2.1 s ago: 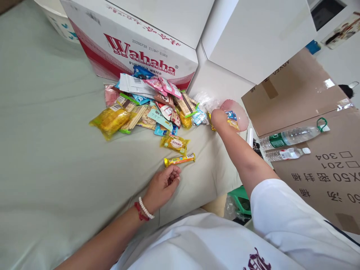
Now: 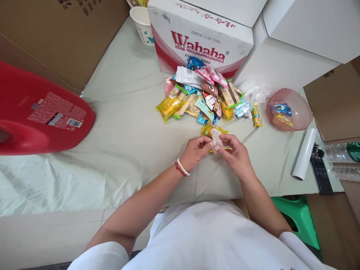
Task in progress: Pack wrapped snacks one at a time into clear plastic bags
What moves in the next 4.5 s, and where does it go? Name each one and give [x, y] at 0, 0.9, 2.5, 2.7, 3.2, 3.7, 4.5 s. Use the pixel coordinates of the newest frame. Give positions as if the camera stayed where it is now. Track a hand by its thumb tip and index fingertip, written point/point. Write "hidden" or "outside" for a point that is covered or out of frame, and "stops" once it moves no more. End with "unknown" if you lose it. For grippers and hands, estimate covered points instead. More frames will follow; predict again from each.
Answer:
clear plastic wrap sheet: [217, 140] [229, 142] [233, 144] [224, 142] [225, 140] [220, 138] [219, 139]
left hand: [217, 142]/[213, 146] [215, 144]/[214, 136] [215, 142]/[206, 139] [217, 145]/[210, 141] [215, 147]/[213, 139] [220, 146]/[213, 146] [217, 150]/[215, 151]
right hand: [221, 145]/[223, 139] [248, 139]/[250, 138] [274, 147]/[276, 146] [241, 139]/[239, 136] [223, 128]/[226, 127] [223, 126]/[223, 126] [223, 124]/[218, 124]

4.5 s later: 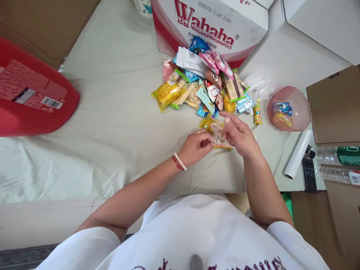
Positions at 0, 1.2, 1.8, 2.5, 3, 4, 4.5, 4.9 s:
clear plastic wrap sheet: [218, 134] [217, 153] [222, 155] [227, 162] [239, 159] [224, 151] [219, 161] [223, 160]
left hand: [214, 146]/[213, 147] [219, 147]/[215, 149] [222, 149]/[214, 150] [216, 151]/[211, 150] [222, 161]/[218, 154] [220, 148]/[214, 149] [211, 143]/[206, 142] [214, 149]/[208, 150]
right hand: [224, 118]/[218, 119] [219, 165]/[216, 158] [223, 152]/[222, 151] [231, 167]/[231, 169] [243, 144]/[242, 146] [214, 158]/[212, 144] [232, 155]/[229, 158] [231, 135]/[228, 138]

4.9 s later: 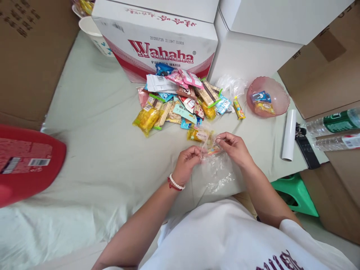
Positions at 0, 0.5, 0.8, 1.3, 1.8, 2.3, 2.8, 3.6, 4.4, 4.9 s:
clear plastic wrap sheet: [215, 165] [213, 167] [214, 168] [216, 166] [219, 169] [208, 175] [206, 169] [211, 173] stops
left hand: [203, 157]/[199, 160] [196, 144]/[199, 154] [204, 147]/[201, 154] [205, 151]/[201, 156] [193, 152]/[186, 154] [168, 159]/[165, 162] [201, 186]/[197, 168] [194, 172]/[188, 154] [196, 174]/[190, 155] [197, 174]/[190, 155]
right hand: [215, 139]/[215, 142] [215, 145]/[215, 146] [215, 146]/[215, 147] [224, 140]/[225, 137] [238, 146]/[237, 149] [233, 145]/[235, 146] [228, 140]/[225, 139] [240, 167]/[237, 157] [205, 85]/[206, 82] [202, 85]/[204, 82]

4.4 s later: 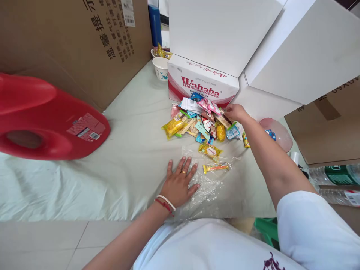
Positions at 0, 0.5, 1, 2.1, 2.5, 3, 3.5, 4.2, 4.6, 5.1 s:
clear plastic wrap sheet: [213, 184] [213, 184] [213, 184] [213, 184] [213, 184] [213, 184] [213, 184] [213, 184] [206, 187] [205, 178]
green-edged wafer packet: [223, 118] [224, 119] hidden [248, 128] [211, 182] stops
long yellow-orange snack stick: [217, 167] [217, 167] [217, 167] [217, 167] [217, 167] [217, 167] [216, 167] [234, 140] stops
left hand: [199, 185]/[197, 166] [199, 185]/[197, 166] [199, 185]/[197, 166] [199, 188]/[195, 165] [196, 187]/[193, 165] [190, 191]/[188, 168] [191, 192]/[188, 167] [174, 200]/[188, 180] [177, 211]/[185, 201] [172, 170]/[169, 166]

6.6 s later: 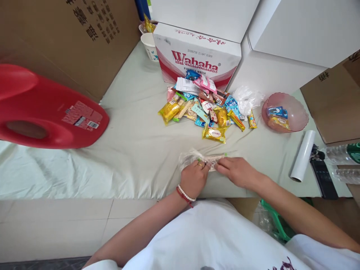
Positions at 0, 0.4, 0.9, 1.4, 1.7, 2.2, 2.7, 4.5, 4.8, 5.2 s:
clear plastic wrap sheet: [205, 160] [213, 163] [209, 166] [219, 160] [221, 159] [213, 160] [211, 166] [286, 114] stops
green-edged wafer packet: [212, 161] [212, 164] [211, 164] [215, 161] [218, 159] [213, 160] [211, 166] [286, 114] stops
left hand: [207, 169]/[210, 165] [192, 160]/[185, 147] [174, 167]/[178, 165] [206, 167]/[210, 167] [210, 165]/[213, 161] [212, 162]/[207, 151] [209, 162]/[205, 164] unknown
right hand: [219, 169]/[216, 170] [216, 173]/[205, 168] [217, 174]/[203, 170] [216, 180]/[205, 175] [233, 158]/[231, 152] [222, 158]/[218, 156] [204, 184]/[207, 159] [287, 103]/[289, 107] [258, 105]/[257, 104] [254, 106]/[255, 107]

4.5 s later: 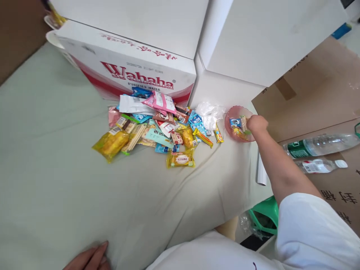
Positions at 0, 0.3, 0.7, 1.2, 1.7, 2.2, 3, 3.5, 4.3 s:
clear plastic wrap sheet: hidden hidden [215, 118] [188, 180] [180, 181] [181, 184] [183, 188] [192, 185] [197, 174]
right hand: [244, 115]/[246, 118] [222, 120]/[221, 119] [218, 122]/[219, 123] [186, 183]/[193, 182] [190, 181]/[190, 170] [202, 178]/[200, 175] [205, 187]/[200, 185] [231, 170]/[234, 167] [209, 181]/[213, 173]

